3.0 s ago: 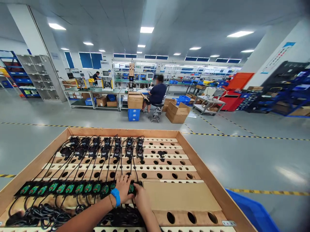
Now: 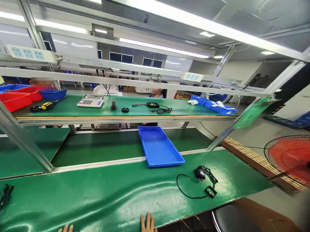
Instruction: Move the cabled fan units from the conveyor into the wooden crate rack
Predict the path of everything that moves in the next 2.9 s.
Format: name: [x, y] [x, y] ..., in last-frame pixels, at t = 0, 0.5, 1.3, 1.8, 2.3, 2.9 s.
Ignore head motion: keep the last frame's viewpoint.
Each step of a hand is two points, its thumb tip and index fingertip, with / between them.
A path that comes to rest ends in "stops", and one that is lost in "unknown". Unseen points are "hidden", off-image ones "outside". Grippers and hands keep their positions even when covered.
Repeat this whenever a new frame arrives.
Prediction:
black cabled fan unit with green circuit board: hidden outside [62, 222] [59, 217] [68, 226] [66, 219]
right hand: outside/[136, 214] outside [77, 202]/[67, 202] [68, 213]/[53, 214] outside/[66, 231] [71, 215]/[60, 213]

